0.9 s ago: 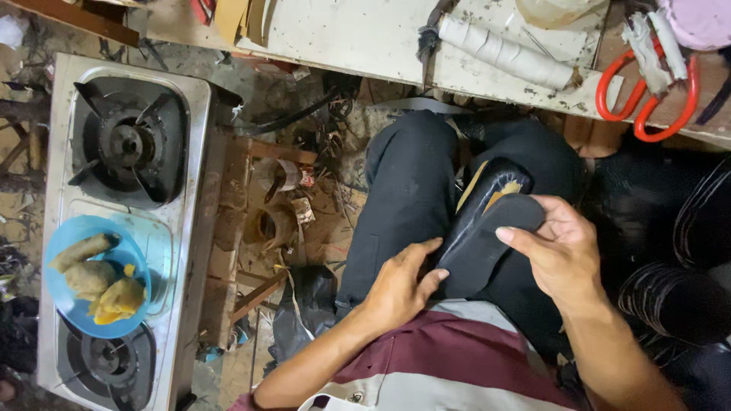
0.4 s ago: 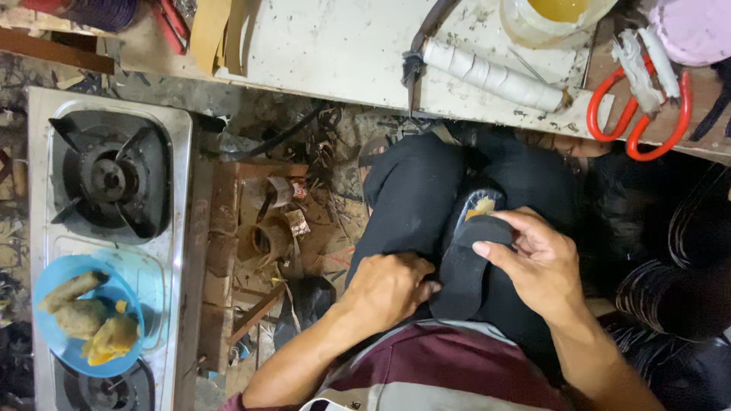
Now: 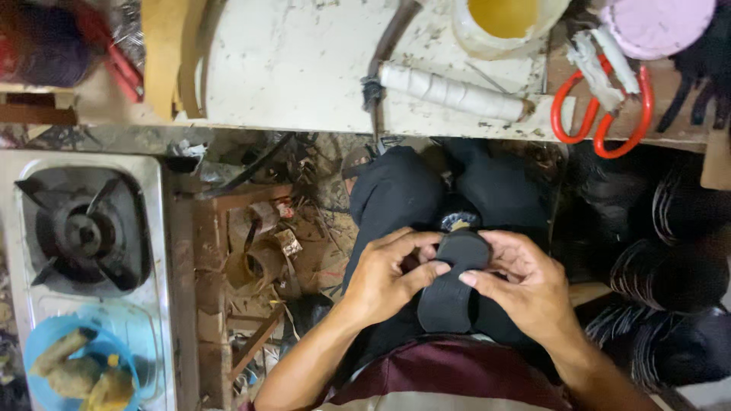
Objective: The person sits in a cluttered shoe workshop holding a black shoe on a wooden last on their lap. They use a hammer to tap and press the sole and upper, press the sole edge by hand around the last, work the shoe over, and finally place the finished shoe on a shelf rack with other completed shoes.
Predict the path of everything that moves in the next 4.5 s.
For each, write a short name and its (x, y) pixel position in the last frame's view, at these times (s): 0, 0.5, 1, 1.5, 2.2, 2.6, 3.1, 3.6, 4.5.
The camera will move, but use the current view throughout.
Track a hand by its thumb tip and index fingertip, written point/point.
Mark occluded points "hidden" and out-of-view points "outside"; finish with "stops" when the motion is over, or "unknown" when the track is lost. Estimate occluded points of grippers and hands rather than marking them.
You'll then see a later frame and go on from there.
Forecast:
black shoe with sole on a wooden last: (452, 274) (455, 271) (456, 265) (457, 268) (476, 324) (479, 338) (485, 346) (460, 338) (407, 327)
left hand: (443, 267)/(439, 240) (449, 255)/(438, 233) (453, 234)/(438, 219) (450, 246)/(460, 199) (473, 310)/(468, 276) (472, 336)/(464, 312) (475, 361)/(469, 339) (448, 359)/(430, 344) (385, 352)/(370, 333)
right hand: (468, 274)/(478, 235) (469, 263)/(482, 247) (471, 243)/(483, 231) (476, 246)/(487, 231) (482, 301)/(501, 285) (479, 322)/(495, 304) (484, 339)/(499, 324) (455, 338)/(465, 323) (411, 355)/(405, 350)

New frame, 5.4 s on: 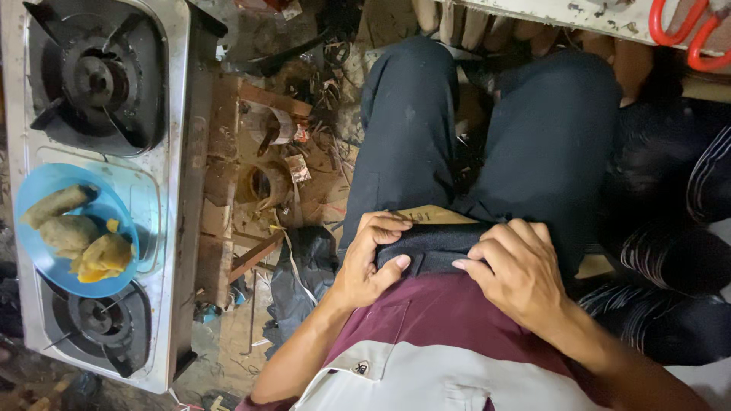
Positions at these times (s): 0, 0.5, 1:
black shoe with sole on a wooden last: (440, 240) (467, 243) (474, 245)
left hand: (406, 260)/(396, 240) (427, 264)/(444, 228) (443, 257)/(471, 222)
right hand: (457, 264)/(474, 257) (483, 262)/(499, 227) (481, 260)/(501, 250)

